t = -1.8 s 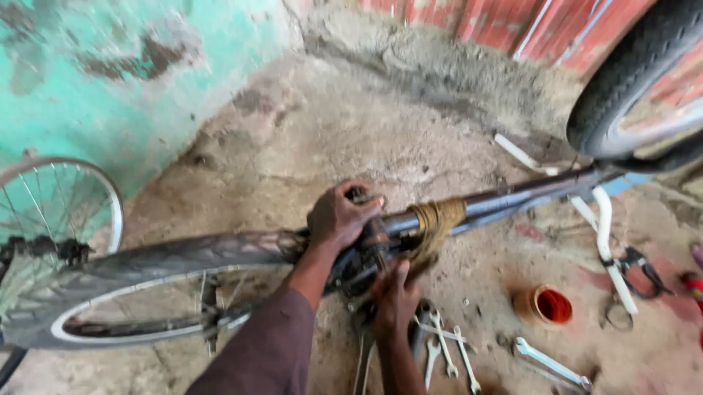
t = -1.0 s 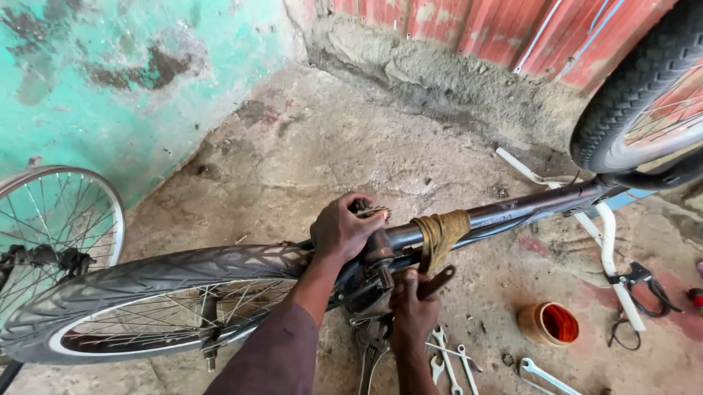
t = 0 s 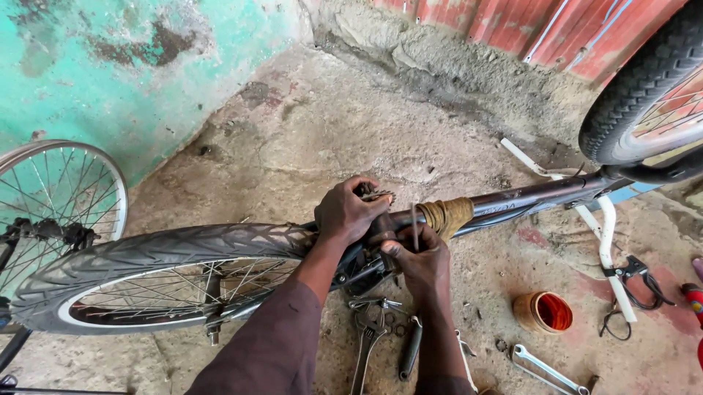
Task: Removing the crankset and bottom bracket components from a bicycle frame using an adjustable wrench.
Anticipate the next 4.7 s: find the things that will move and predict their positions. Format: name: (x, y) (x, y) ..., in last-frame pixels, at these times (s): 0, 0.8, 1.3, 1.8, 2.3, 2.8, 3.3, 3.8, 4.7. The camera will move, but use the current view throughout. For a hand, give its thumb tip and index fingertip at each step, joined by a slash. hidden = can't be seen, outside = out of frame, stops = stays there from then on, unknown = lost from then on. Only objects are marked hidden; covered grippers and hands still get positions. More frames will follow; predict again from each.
right hand: (385, 244)/(397, 239) (366, 257)/(397, 248) (398, 246)/(366, 255) (383, 243)/(363, 266) (365, 249)/(396, 246) (354, 260)/(385, 255) (385, 245)/(391, 249) (363, 249)/(383, 255) (364, 251)/(394, 246)

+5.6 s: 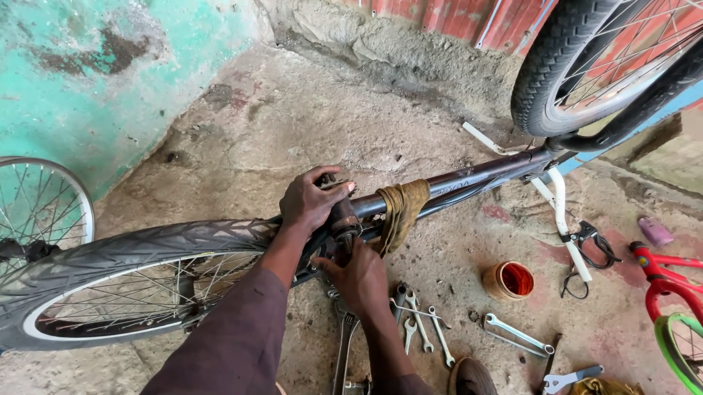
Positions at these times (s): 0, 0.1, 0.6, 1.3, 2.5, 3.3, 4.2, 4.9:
right hand: (314, 265)/(343, 262) (318, 256)/(337, 260) (328, 249)/(363, 235) (352, 236)/(345, 254) (370, 235)/(343, 259) (339, 244)/(368, 236) (383, 235)/(338, 269) (396, 236)/(337, 273)

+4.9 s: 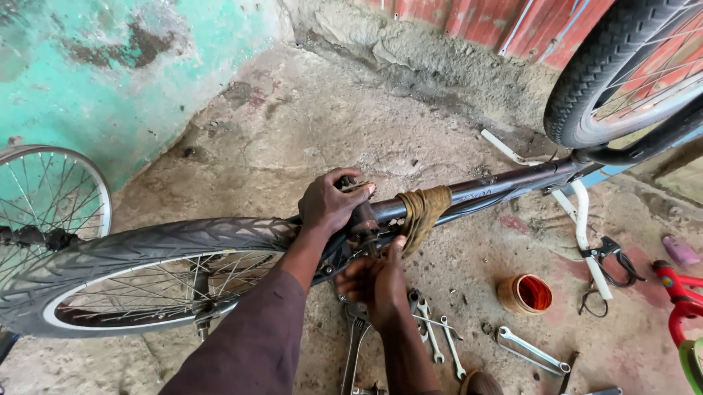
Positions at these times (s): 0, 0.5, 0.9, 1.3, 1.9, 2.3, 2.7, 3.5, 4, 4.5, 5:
crank arm with chainring and spindle: (348, 184) (349, 184) (349, 183) (350, 184) (347, 182) (338, 171) (332, 172) (309, 156) (310, 152) (286, 141) (275, 195)
caged ball bearing ring: hidden hidden hidden hidden hidden (366, 237) (366, 237) (368, 238) (373, 247) (447, 284) (500, 378)
dark threaded bearing cup: (366, 236) (368, 236) (369, 238) (376, 255) (375, 269) (362, 266) (367, 265) (370, 261) (379, 266) (446, 337) outside
left hand: (369, 192)/(359, 179) (369, 191)/(359, 180) (370, 191)/(360, 180) (371, 189)/(360, 179) (367, 190)/(359, 178) (362, 180)/(354, 165) (345, 164)/(338, 155) (309, 131)/(304, 130) (310, 126)/(305, 126) (268, 109)/(275, 104) (240, 164)/(257, 163)
right hand: (412, 241)/(352, 275) (349, 248)/(382, 242) (358, 247)/(379, 245) (374, 255)/(387, 243) (388, 259)/(382, 257) (380, 245)/(364, 249) (379, 245)/(373, 246) (349, 248)/(356, 240) (356, 260)/(365, 256) (536, 286)/(446, 302) outside

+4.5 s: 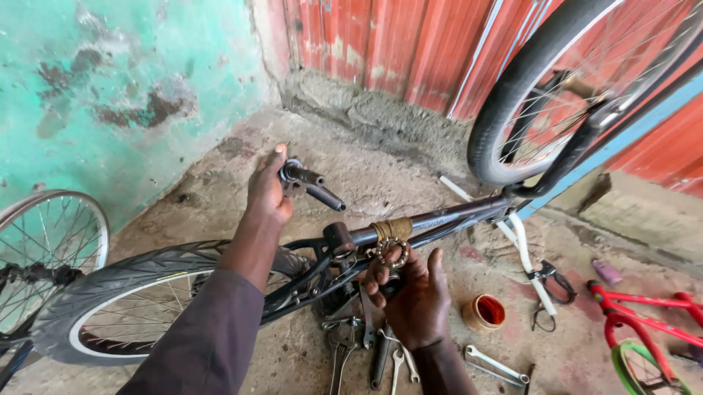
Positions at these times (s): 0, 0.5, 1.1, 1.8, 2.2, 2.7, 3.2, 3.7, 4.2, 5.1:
crank arm with chainring and spindle: (289, 173) (282, 207) (294, 225) (318, 234) (323, 244) (328, 249) (341, 237) (305, 224) (294, 219) (294, 215)
caged ball bearing ring: (392, 252) (401, 272) (386, 270) (382, 246) (386, 244) (398, 230) (421, 216) hidden hidden hidden
dark threaded bearing cup: (392, 285) (412, 308) (396, 294) (391, 279) (402, 269) (413, 258) (424, 247) hidden hidden hidden
left hand: (277, 152)/(281, 149) (260, 186)/(270, 186) (274, 202)/(284, 204) (287, 225)/(296, 219) (305, 227)/(318, 231) (301, 229)/(322, 235) (325, 231)/(334, 235) (302, 224)/(308, 217) (288, 222)/(295, 212) (287, 225)/(293, 215)
right hand: (445, 249)/(391, 263) (428, 276)/(406, 288) (401, 289)/(391, 285) (384, 248)/(379, 239) (378, 262)/(377, 245) (396, 246)/(393, 231) (423, 211)/(415, 215) (377, 350)/(382, 349) (360, 342)/(359, 355) (345, 348)/(351, 325)

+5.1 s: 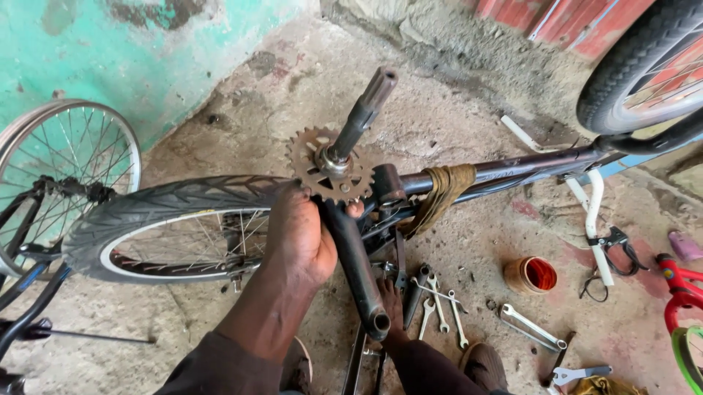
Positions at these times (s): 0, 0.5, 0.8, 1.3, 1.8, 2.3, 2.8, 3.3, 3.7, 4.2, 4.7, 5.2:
crank arm with chainring and spindle: (331, 165) (343, 155) (329, 155) (358, 206) (399, 251) (394, 250) (402, 280) (395, 289) (400, 249) (401, 247) (377, 242) (388, 251)
yellow-brown rag: (445, 191) (453, 191) (559, 241) outside hidden hidden outside hidden outside hidden outside outside
left hand: (321, 178)/(329, 165) (321, 162)/(331, 163) (315, 168)/(322, 165) (336, 188)/(364, 195) (376, 227)/(406, 226) (387, 235)/(413, 227) (390, 253)/(410, 278) (363, 262)/(400, 271) (371, 219)/(398, 235) (364, 229)/(383, 239) (340, 235)/(362, 240) (364, 254)/(379, 248)
right hand: (363, 305)/(370, 282) (456, 182)/(454, 190) (562, 137)/(540, 141) (522, 194)/(505, 202) (450, 293)/(439, 275) (434, 225)/(452, 200) (441, 299)/(443, 277) (493, 272)/(514, 267) (468, 244)/(451, 244) (418, 255)/(417, 248) (399, 267)/(400, 263) (406, 266)/(405, 278)

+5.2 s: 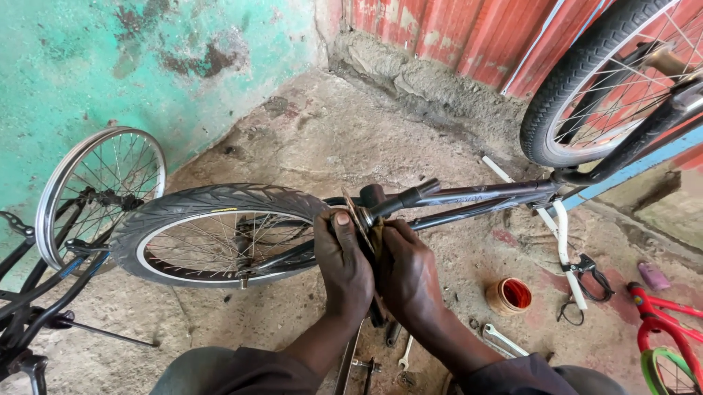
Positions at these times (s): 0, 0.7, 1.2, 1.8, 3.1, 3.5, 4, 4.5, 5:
crank arm with chainring and spindle: (360, 222) (341, 213) (352, 215) (351, 216) (356, 221) (351, 219) (376, 218) (397, 224) (399, 207)
yellow-brown rag: (379, 241) (411, 249) (402, 234) (417, 238) (390, 217) (413, 213) (418, 218) (429, 191) (412, 242)
left hand: (343, 220)/(356, 223) (319, 195)/(348, 205) (328, 190)/(358, 202) (331, 196)/(362, 210) (348, 205)/(380, 225) (343, 204)/(375, 227) (358, 213)/(389, 238) (394, 240)/(387, 250) (373, 216)/(363, 208)
right hand: (375, 240)/(375, 251) (424, 201)/(406, 223) (409, 199)/(403, 208) (424, 207)/(420, 201) (375, 215)/(366, 208) (399, 214)/(391, 212) (389, 213)/(381, 214) (401, 202)/(406, 207) (378, 217)/(386, 212)

